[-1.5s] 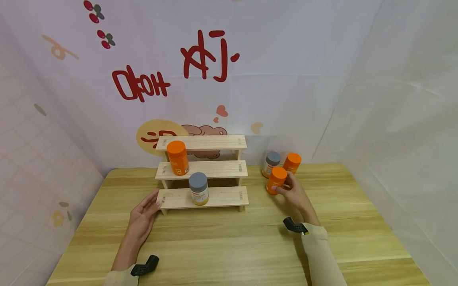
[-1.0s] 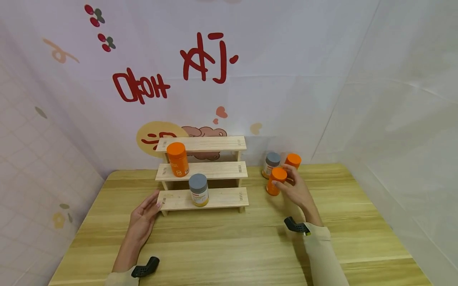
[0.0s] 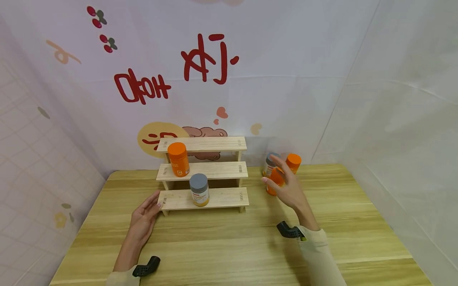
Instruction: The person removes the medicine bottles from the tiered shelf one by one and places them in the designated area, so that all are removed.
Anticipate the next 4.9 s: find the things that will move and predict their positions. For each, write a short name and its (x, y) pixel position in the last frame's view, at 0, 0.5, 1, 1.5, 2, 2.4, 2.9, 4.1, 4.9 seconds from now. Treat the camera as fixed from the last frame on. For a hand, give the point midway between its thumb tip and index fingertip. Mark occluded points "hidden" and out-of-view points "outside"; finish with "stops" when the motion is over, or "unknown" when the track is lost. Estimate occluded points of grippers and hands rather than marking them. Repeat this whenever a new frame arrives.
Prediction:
right hand: (267, 169) (253, 174) (235, 176) (222, 173) (209, 168) (198, 163) (186, 158) (175, 159) (178, 158)

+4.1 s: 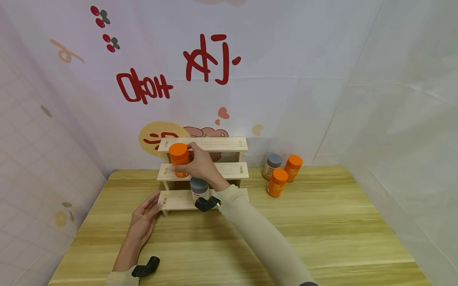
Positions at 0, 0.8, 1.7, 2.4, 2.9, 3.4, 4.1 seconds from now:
large orange medicine bottle: (180, 160) (184, 159) (207, 158) (224, 159) (240, 162) (255, 164) (279, 164)
right hand: (176, 159) (179, 158) (204, 155) (223, 157) (239, 159) (255, 163) (281, 161)

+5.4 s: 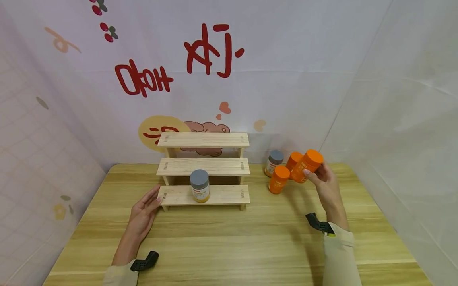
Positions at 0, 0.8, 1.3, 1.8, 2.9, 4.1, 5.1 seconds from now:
large orange medicine bottle: (307, 166) (305, 177) (301, 182) stops
right hand: (309, 163) (307, 174) (303, 179) (305, 177) (301, 163) (253, 174) (230, 185)

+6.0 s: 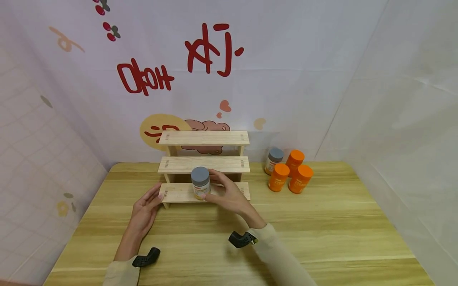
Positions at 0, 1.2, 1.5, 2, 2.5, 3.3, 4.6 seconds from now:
gray-capped medicine bottle with white label: (201, 184) (206, 182) (212, 182) (225, 181) (242, 176) (268, 179) (283, 197)
right hand: (203, 184) (201, 181) (206, 181) (220, 179) (238, 175) (266, 177) (281, 197)

